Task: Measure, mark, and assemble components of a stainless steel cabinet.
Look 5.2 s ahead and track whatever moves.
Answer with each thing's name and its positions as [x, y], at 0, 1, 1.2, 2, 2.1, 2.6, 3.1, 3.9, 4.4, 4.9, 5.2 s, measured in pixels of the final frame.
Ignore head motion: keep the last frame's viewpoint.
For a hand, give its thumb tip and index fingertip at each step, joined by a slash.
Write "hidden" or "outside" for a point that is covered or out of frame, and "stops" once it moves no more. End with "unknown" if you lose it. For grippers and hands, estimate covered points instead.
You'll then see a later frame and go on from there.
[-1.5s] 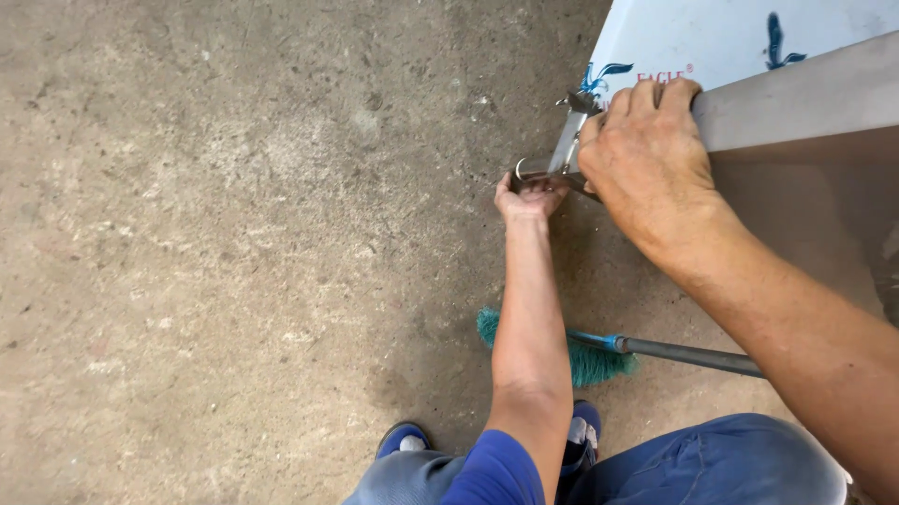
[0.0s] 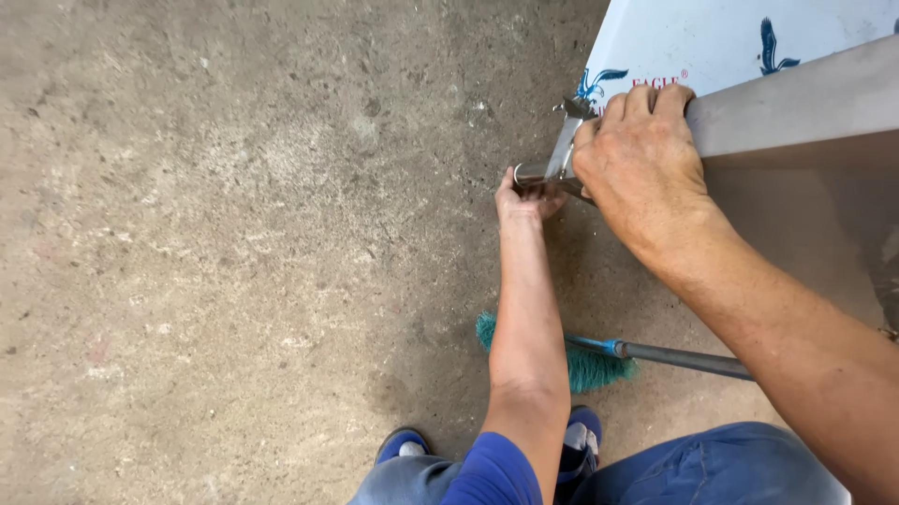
left hand: [507, 169]/[527, 165] [503, 167]/[516, 170] [469, 172]/[493, 178] outside outside outside outside unknown
right hand: [601, 187]/[617, 127] [606, 148]/[616, 122] [590, 149]/[603, 115] [606, 153]/[615, 146] [629, 157]/[640, 162] [624, 160]/[640, 157] outside unknown

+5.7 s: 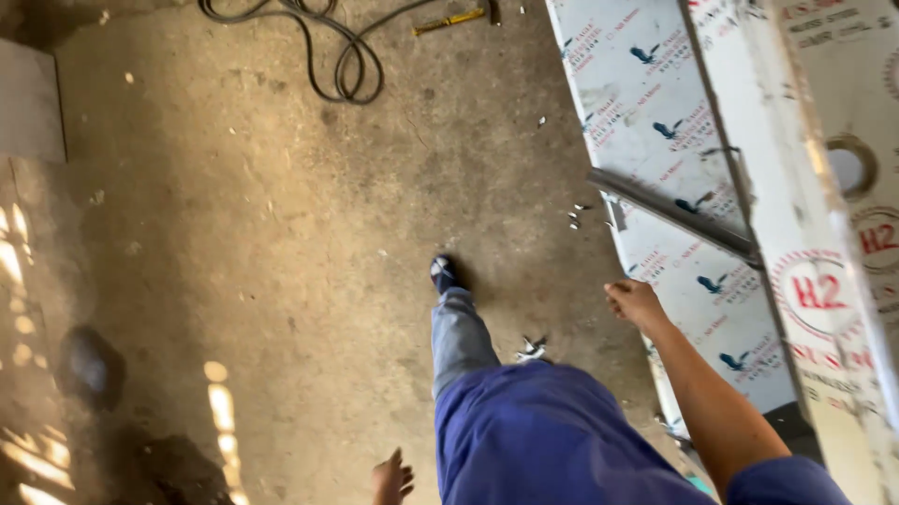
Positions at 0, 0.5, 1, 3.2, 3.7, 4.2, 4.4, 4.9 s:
left hand: [398, 442]/[403, 451] [304, 99]/[308, 111] [295, 18]/[292, 37] unknown
right hand: [605, 289]/[607, 300] [526, 149]/[529, 159] outside outside outside outside outside outside

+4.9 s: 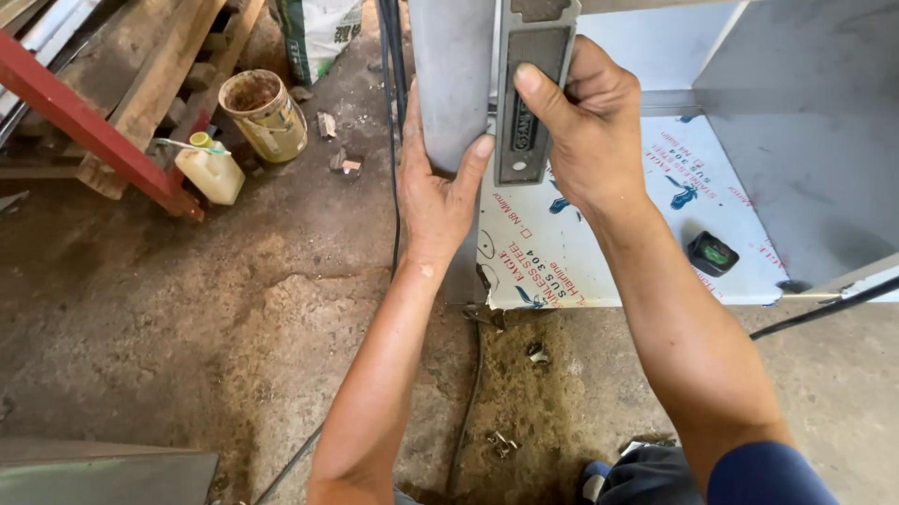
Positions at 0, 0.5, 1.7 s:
steel try square: [531, 91] [525, 73] [892, 328]
left hand: [488, 140]/[417, 82] [484, 137]/[416, 81] [446, 172]/[370, 130]
right hand: [523, 78]/[519, 61] [519, 52]/[515, 37] [818, 320]/[816, 329]

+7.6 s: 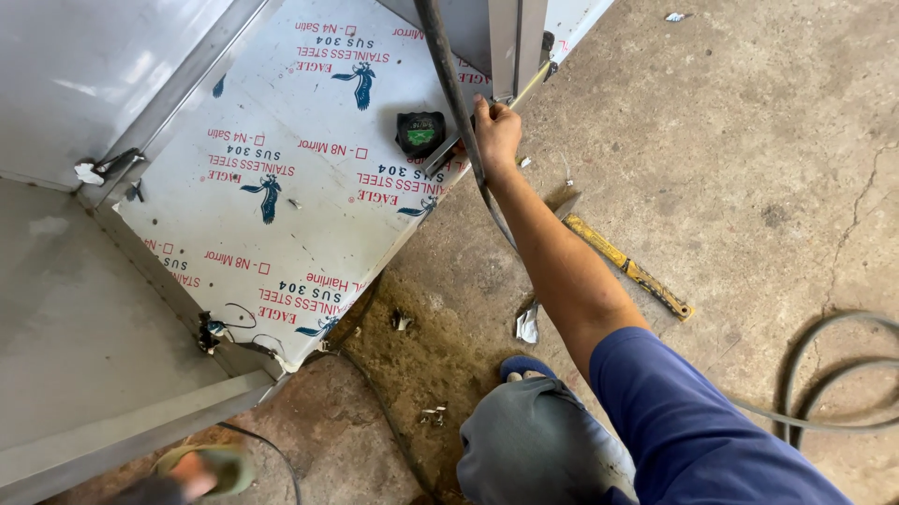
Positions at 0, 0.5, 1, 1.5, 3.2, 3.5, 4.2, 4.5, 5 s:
steel try square: [457, 140] [469, 152] [655, 143] [678, 237] [310, 243] stops
black and green tape measure: [420, 133] [420, 133] [420, 133] [420, 133] [420, 133] [420, 133] [367, 195] [356, 298] [485, 192]
right hand: [479, 95]/[473, 115] [486, 104]/[483, 122] [697, 125]/[695, 131] [695, 228]/[711, 203] [464, 208]/[458, 195] [555, 21]/[555, 57] [371, 178]/[359, 172] [374, 298]/[349, 286] [492, 208]/[478, 193]

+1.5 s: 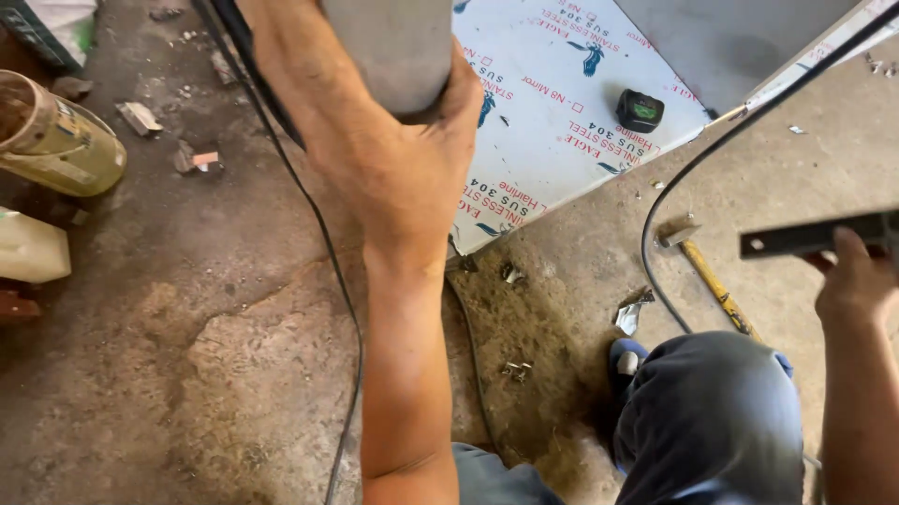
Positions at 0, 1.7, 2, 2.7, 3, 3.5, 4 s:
steel try square: [829, 236] [508, 153] stops
black and green tape measure: [639, 109] [639, 109] [639, 109] [649, 113] [603, 184] [656, 173] [760, 118]
right hand: [837, 236]/[852, 223] [797, 120]/[793, 112] [815, 59]/[801, 82] [645, 106]/[622, 103] [605, 193]/[571, 184] [646, 191]/[628, 179] unknown

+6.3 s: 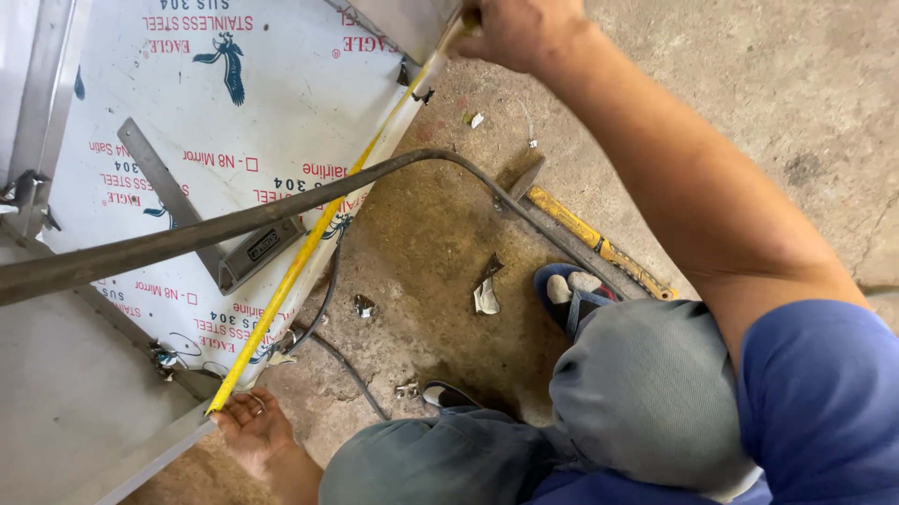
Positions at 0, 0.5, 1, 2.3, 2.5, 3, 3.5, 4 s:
black and green tape measure: [475, 14] [615, 129] [637, 182] [637, 182] [637, 182] [637, 182] [637, 182] hidden
left hand: [210, 421]/[218, 406] [343, 198]/[324, 190] [445, 54]/[383, 30] [439, 65]/[393, 46] [439, 66]/[394, 47] [437, 64]/[399, 48] [442, 67]/[395, 46] [451, 72]/[384, 50]
right hand: [456, 52]/[472, 25] [597, 154]/[602, 122] [511, 90]/[531, 17] [396, 53]/[375, 19] [399, 56]/[375, 20] [400, 58]/[385, 21] [414, 57]/outside [383, 89]/outside

